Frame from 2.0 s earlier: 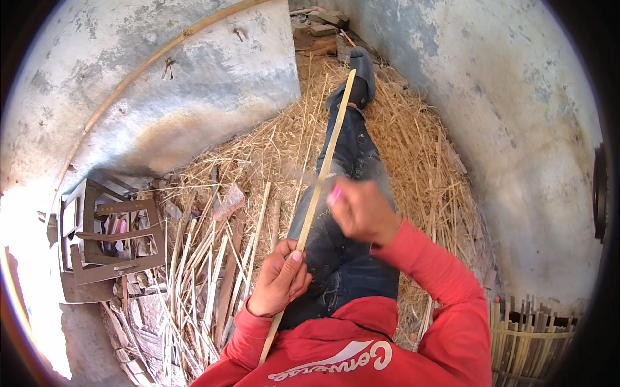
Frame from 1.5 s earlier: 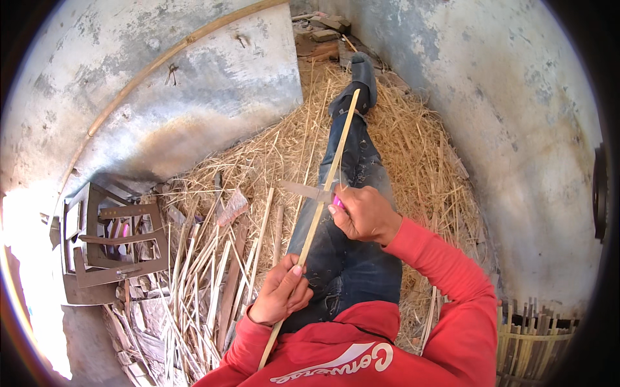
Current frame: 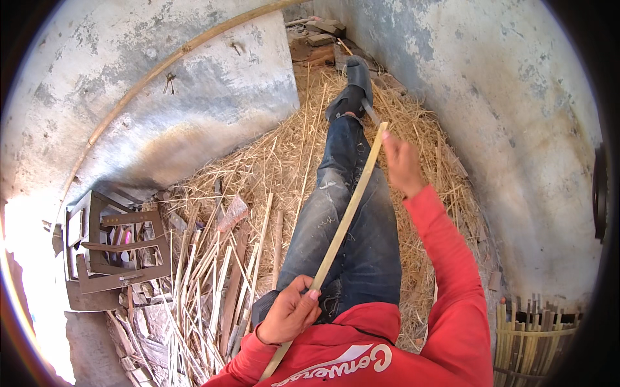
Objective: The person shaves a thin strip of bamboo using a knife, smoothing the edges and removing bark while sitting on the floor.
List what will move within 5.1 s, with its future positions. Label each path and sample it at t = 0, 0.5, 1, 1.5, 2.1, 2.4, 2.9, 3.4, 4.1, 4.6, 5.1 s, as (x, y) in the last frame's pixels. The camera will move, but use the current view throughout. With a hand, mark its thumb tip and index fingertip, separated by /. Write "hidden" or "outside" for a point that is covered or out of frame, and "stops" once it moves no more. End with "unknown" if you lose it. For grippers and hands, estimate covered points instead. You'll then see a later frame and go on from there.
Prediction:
thin bamboo strip: (332, 250) (325, 232) (322, 232) (318, 229) (313, 234) (317, 227) (314, 231) (313, 227) (315, 225) (306, 224) (311, 223)
knife with pink handle: (381, 128) (392, 128) (341, 187) (360, 151) (326, 219) (343, 167) (321, 228) (313, 231) (339, 182) (308, 242) (313, 227)
left hand: (315, 291)/(318, 295) (302, 283)/(309, 290) (301, 276)/(315, 280) (293, 274)/(311, 279) (291, 274)/(312, 278) (290, 274)/(311, 278) (291, 270)/(314, 269) (293, 267)/(315, 262) (294, 273)/(309, 260) (289, 270)/(301, 260) (287, 264)/(296, 258)
right hand: (387, 134)/(392, 157) (400, 126)/(390, 148) (347, 186)/(348, 197) (364, 154)/(359, 166) (331, 214)/(336, 226) (348, 174)/(347, 187) (327, 225)/(329, 237) (326, 219)/(328, 232) (347, 186)/(344, 198) (320, 232)/(323, 242) (324, 221)/(323, 232)

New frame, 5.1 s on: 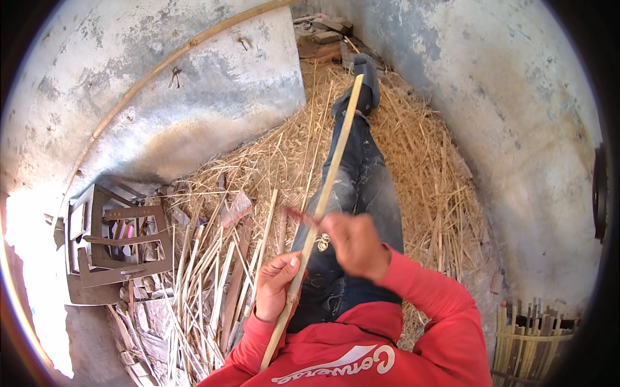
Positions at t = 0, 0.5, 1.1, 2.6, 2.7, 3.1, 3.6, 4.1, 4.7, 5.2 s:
thin bamboo strip: (316, 221) (304, 219) (310, 221) (324, 210) (321, 209) (319, 209) (314, 207) (311, 207) (304, 213) (290, 213)
knife with pink handle: (318, 224) (313, 262) (323, 212) (331, 186) (321, 205) (315, 223) (309, 236) (313, 243) (318, 236) (310, 279)
left hand: (291, 263)/(299, 256) (285, 244)/(293, 240) (300, 236)/(303, 232) (303, 233)/(315, 227) (303, 232)/(314, 226) (300, 231)/(314, 226) (295, 226)/(310, 224) (294, 225)/(308, 225) (293, 226)/(300, 222) (279, 216)/(287, 219)
right hand: (329, 219)/(328, 231) (317, 244)/(328, 265) (316, 223)/(324, 223) (335, 198)/(337, 209) (328, 204)/(330, 216) (325, 219)/(333, 229) (315, 232)/(322, 240) (318, 236)/(319, 248) (309, 249)/(322, 253) (306, 289)/(315, 286)

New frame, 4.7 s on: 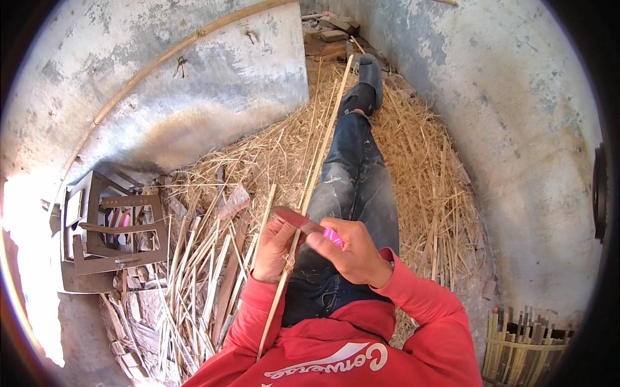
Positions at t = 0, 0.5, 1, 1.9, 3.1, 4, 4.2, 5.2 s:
thin bamboo strip: (305, 206) (290, 206) (324, 212) (357, 205) (329, 196) (336, 188) stops
knife with pink handle: (318, 230) (307, 272) (381, 194) (374, 183) (372, 188) (332, 201) (345, 185) (335, 212)
left hand: (293, 219)/(300, 215) (280, 208)/(287, 212) (311, 228)/(315, 231) (314, 292)/(319, 264) (299, 279)/(303, 252) (309, 283)/(312, 260) (310, 282)/(312, 261) (313, 279)/(312, 259)
right hand: (309, 242)/(321, 248) (304, 283)/(313, 280) (362, 204)/(365, 203) (383, 182)/(376, 195) (367, 198)/(361, 216) (345, 194)/(349, 206) (353, 181)/(356, 204) (342, 210)/(341, 227)

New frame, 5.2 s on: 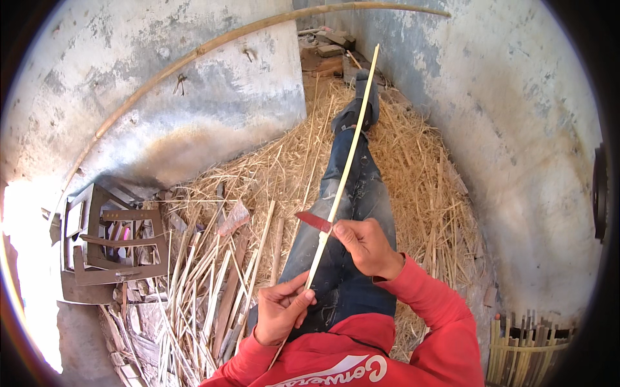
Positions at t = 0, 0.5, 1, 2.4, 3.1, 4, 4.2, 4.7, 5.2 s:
thin bamboo strip: (335, 205) (296, 197) (322, 191) (348, 203) (352, 201) (326, 197) (317, 193) (315, 191) (298, 192)
knife with pink handle: (331, 228) (338, 249) (346, 195) (353, 202) (356, 201) (323, 226) (315, 241) (312, 239) (329, 245)
left hand: (311, 294)/(310, 275) (289, 275)/(286, 260) (307, 270)/(297, 259) (322, 255)/(327, 247) (322, 254)/(324, 249) (306, 244)/(314, 245) (295, 243)/(305, 242) (297, 244)/(302, 245) (284, 232)/(289, 235)
right hand: (337, 227)/(337, 243) (345, 233)/(358, 259) (325, 214)/(332, 217) (355, 205)/(358, 221) (360, 203)/(359, 220) (326, 227)/(331, 239) (323, 239)/(332, 253) (317, 239)/(330, 250) (333, 245)/(340, 258)

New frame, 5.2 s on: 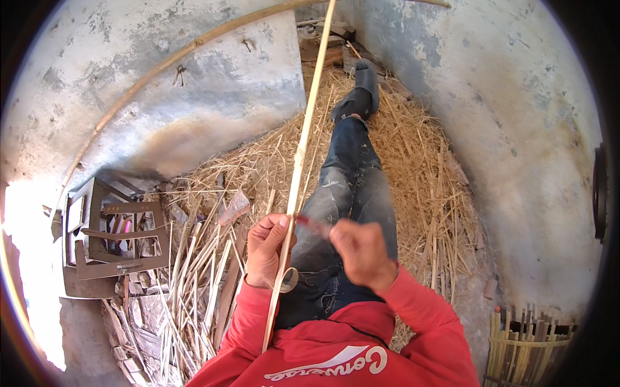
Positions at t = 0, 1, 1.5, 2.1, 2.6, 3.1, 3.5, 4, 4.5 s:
thin bamboo strip: (296, 178) (213, 168) (230, 183) (341, 202) (311, 196) (319, 224) (319, 234) (325, 230) (325, 249)
knife with pink handle: (327, 231) (382, 164) (364, 166) (389, 162) (379, 188) (334, 217) (443, 134) (339, 231) (388, 158)
left hand: (283, 219)/(288, 221) (170, 164)/(181, 165) (236, 183)/(243, 183) (285, 251)/(287, 235) (288, 237)/(295, 226) (298, 260)/(306, 242) (284, 282)/(298, 268) (308, 259)/(323, 248) (301, 281)/(317, 269)
right hand: (332, 231)/(339, 245) (359, 180)/(378, 180) (357, 193)/(374, 185) (394, 174)/(388, 164) (379, 208)/(378, 210) (335, 224)/(347, 221) (441, 138)/(438, 157) (334, 240)/(350, 242) (386, 165)/(392, 182)

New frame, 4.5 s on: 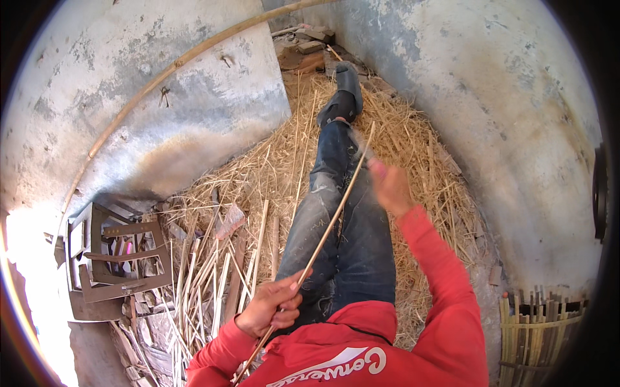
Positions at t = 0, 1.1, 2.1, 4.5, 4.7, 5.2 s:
thin bamboo strip: (316, 253) (322, 244) (305, 240) (311, 228) (318, 224) (325, 212)
knife with pink handle: (372, 159) (422, 104) (357, 131) (348, 155) (373, 117) (386, 113)
left hand: (295, 286)/(310, 274) (274, 310)/(294, 298) (269, 297)/(288, 288) (292, 289)/(296, 267) (294, 291)/(295, 267) (297, 283)/(294, 260)
right hand: (370, 165)/(379, 182) (422, 104)/(426, 120) (357, 134)/(369, 139) (358, 148)/(363, 162) (378, 117)/(377, 131) (390, 114)/(383, 123)

